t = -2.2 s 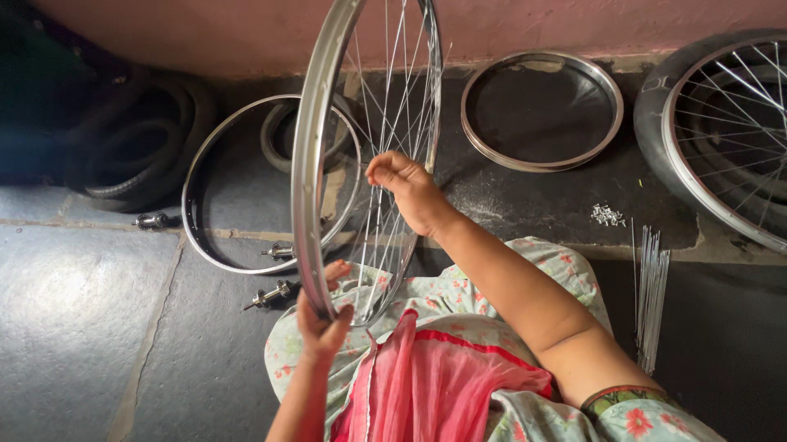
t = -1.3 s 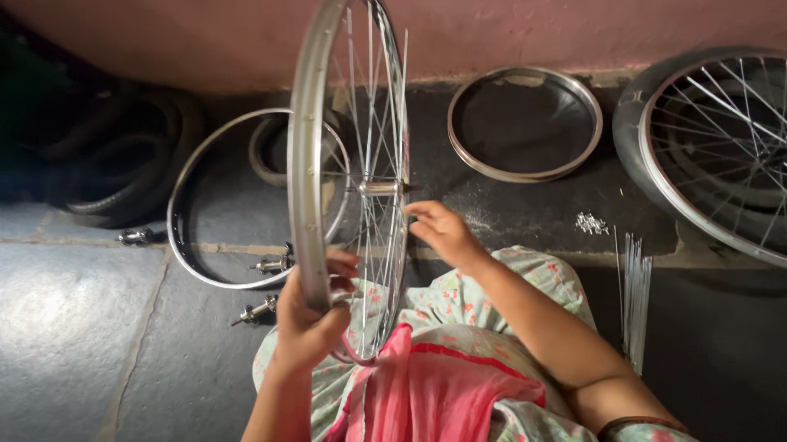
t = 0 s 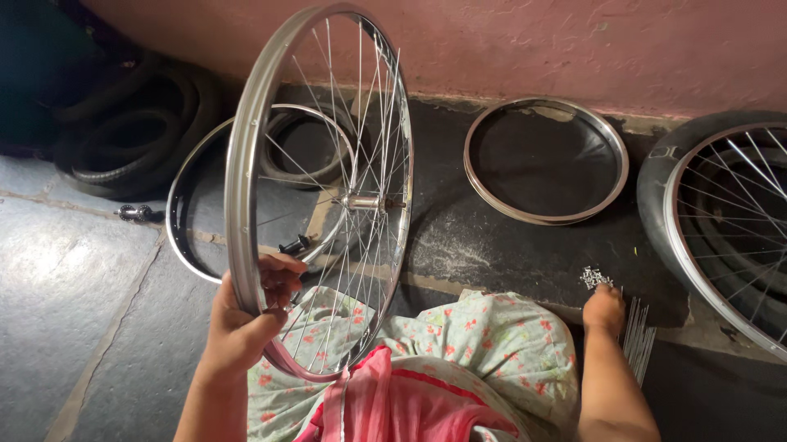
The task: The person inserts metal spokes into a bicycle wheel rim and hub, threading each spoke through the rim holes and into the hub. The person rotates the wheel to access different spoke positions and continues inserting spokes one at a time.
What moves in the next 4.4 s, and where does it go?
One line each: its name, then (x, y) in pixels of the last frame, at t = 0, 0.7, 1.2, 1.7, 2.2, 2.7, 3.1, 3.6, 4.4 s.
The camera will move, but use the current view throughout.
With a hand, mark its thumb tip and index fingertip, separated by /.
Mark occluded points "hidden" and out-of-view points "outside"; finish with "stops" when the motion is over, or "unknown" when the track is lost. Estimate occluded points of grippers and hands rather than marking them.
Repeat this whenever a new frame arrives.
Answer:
silver spoked bicycle wheel: (330, 196) (371, 181) (395, 193) (402, 197) (398, 200) (394, 205) (387, 210) stops
small silver spoke nipple: hidden hidden hidden hidden hidden (443, 291) (427, 275) hidden hidden
left hand: (278, 315)/(279, 265) (365, 233)/(369, 194) (444, 281)/(430, 252) (427, 264)/(442, 260) (428, 263)/(438, 266) (429, 266)/(440, 264) (427, 268)/(442, 257) (420, 265)/(434, 260) (420, 263)/(431, 256)
right hand: (601, 278)/(604, 280) (549, 289)/(551, 280) (408, 366)/(407, 363) (424, 380)/(422, 373) (451, 375)/(451, 373) (451, 295)/(455, 291) (433, 290)/(427, 283) (427, 295)/(421, 288) (428, 302)/(419, 288)

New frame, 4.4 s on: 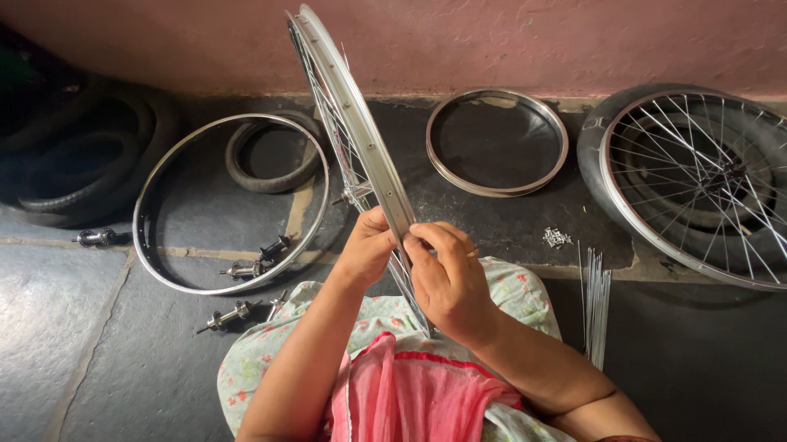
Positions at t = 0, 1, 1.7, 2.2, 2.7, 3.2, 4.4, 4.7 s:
silver spoked bicycle wheel: (366, 178) (369, 177) (368, 176) (369, 171) (308, 173) (313, 177) (338, 180) (332, 180)
left hand: (402, 230)/(411, 224) (407, 235)/(419, 210) (402, 231)/(417, 230) (394, 218)/(415, 217) (246, 277)/(235, 221) (242, 289)/(233, 245) (291, 309)/(286, 262) (284, 310)/(280, 267)
right hand: (416, 252)/(408, 236) (410, 313)/(435, 279) (410, 311)/(427, 284) (399, 308)/(416, 279) (374, 252)/(365, 233) (372, 139)/(392, 106) (340, 201)/(344, 192) (343, 195)/(343, 186)

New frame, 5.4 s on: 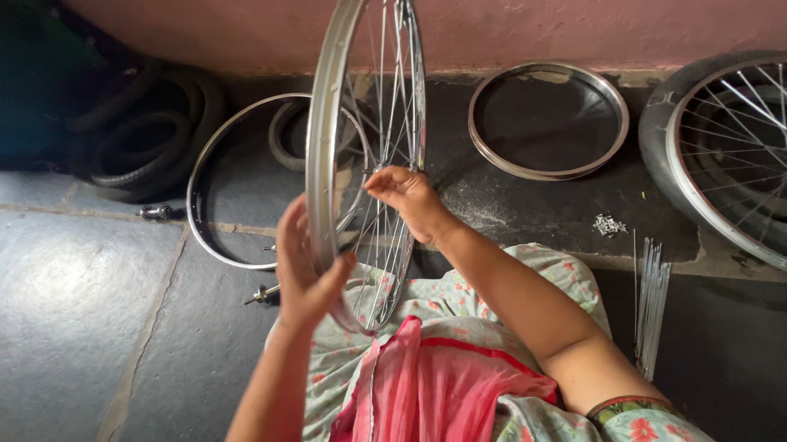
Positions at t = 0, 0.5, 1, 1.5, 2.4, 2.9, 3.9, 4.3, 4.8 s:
silver spoked bicycle wheel: (369, 162) (365, 164) (351, 164) (348, 160) (348, 164) (403, 139) (409, 157) (403, 160) (402, 163)
small silver spoke nipple: hidden hidden hidden hidden hidden hidden (453, 335) (457, 293) (464, 221)
left hand: (352, 258)/(310, 206) (339, 287)/(342, 237) (315, 293)/(313, 238) (293, 288)/(295, 235) (283, 285)/(287, 238) (426, 218)/(420, 181) (454, 211)/(461, 217) (447, 213)/(459, 214) (447, 217)/(458, 214)
right hand: (373, 193)/(370, 188) (453, 225)/(450, 204) (601, 233)/(637, 217) (599, 227)/(604, 225) (619, 257)/(623, 253) (479, 280)/(474, 274) (463, 341)/(457, 334) (506, 299)/(501, 293) (474, 233)/(469, 222)

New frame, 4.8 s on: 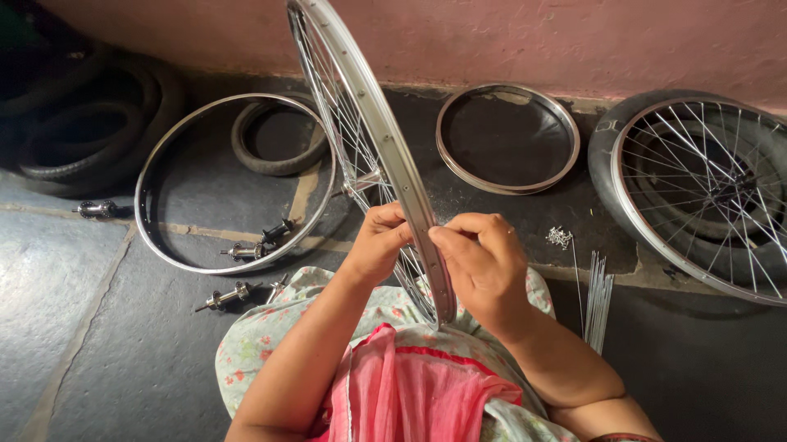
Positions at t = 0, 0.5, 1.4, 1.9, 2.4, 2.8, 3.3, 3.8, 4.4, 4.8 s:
silver spoked bicycle wheel: (373, 169) (371, 170) (370, 168) (360, 177) (363, 176) (363, 182) (354, 172) (311, 186) (324, 178) (336, 183)
left hand: (414, 226)/(425, 223) (416, 229)/(424, 226) (414, 228)/(422, 224) (397, 241)/(406, 238) (406, 242)/(418, 247) (400, 247)/(415, 245) (361, 236)/(375, 209) (298, 298)/(287, 257) (251, 300)/(252, 259) (259, 308)/(261, 272)
right hand: (441, 241)/(437, 229) (428, 236)/(425, 222) (434, 255)/(421, 226) (433, 314)/(446, 288) (415, 325)/(436, 282) (413, 323)/(430, 280) (396, 316)/(412, 277) (353, 350)/(341, 309) (370, 171)/(377, 170) (371, 175)/(383, 181)

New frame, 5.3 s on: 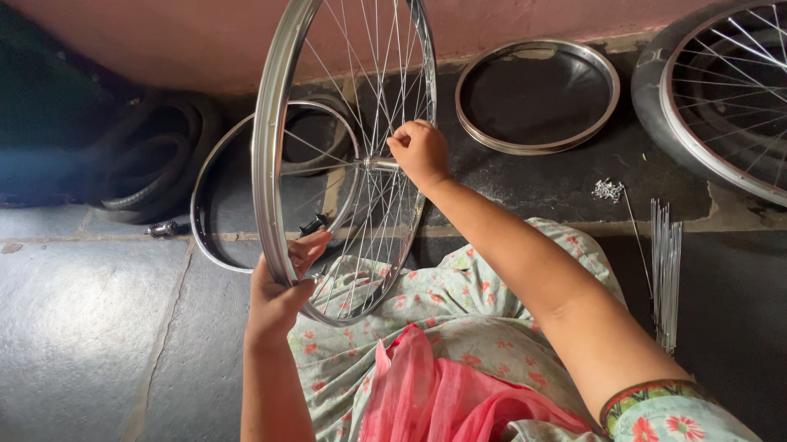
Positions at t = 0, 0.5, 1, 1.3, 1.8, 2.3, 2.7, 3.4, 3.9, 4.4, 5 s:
silver spoked bicycle wheel: (349, 155) (355, 153) (357, 157) (357, 154) (357, 156) (373, 152) (378, 152) (364, 142) (358, 150) (340, 153) (323, 148)
left hand: (309, 285)/(303, 256) (319, 289)/(313, 260) (321, 290)/(314, 259) (321, 289)/(316, 260) (326, 286)/(319, 261) (341, 294)/(340, 267) (341, 298)/(342, 260) (368, 296)/(338, 263) (349, 218)/(343, 168) (327, 275)/(318, 230) (303, 281)/(284, 233)
right hand: (389, 141)/(398, 141) (395, 142)/(403, 146) (394, 151)/(401, 151) (390, 165)/(392, 150) (359, 209)/(315, 195) (363, 171)/(384, 176) (365, 184)/(362, 178) (355, 164)/(351, 158) (359, 181)/(353, 173) (573, 202)/(578, 188) (647, 210)/(655, 202)

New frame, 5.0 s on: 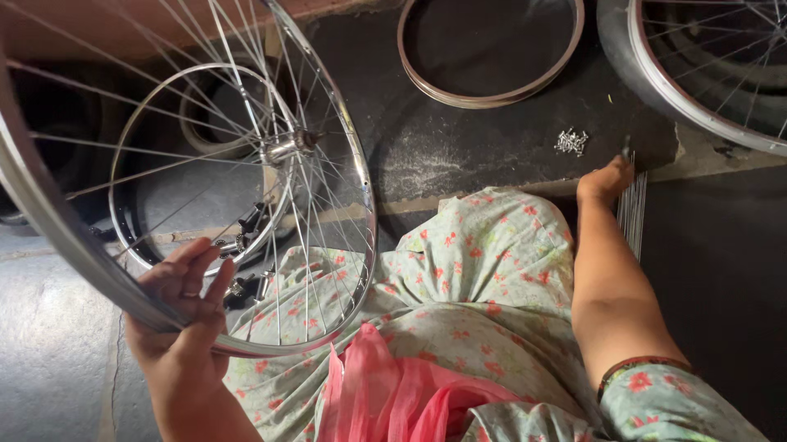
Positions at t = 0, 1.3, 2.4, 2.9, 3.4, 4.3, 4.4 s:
silver spoked bicycle wheel: (209, 147) (276, 145) (297, 149) (288, 149) (284, 160) (270, 173) (271, 171)
small silver spoke nipple: hidden hidden (405, 337) (406, 342) (420, 264) (366, 274) (368, 270)
left hand: (217, 314)/(176, 267) (343, 257)/(328, 223) (372, 270)/(388, 242) (373, 246)/(386, 237) stops
right hand: (611, 154)/(620, 143) (500, 222)/(485, 239) (421, 329)/(411, 331) (412, 341)/(407, 340) (426, 268)/(424, 256) (373, 275)/(365, 279) (377, 276)/(368, 280)

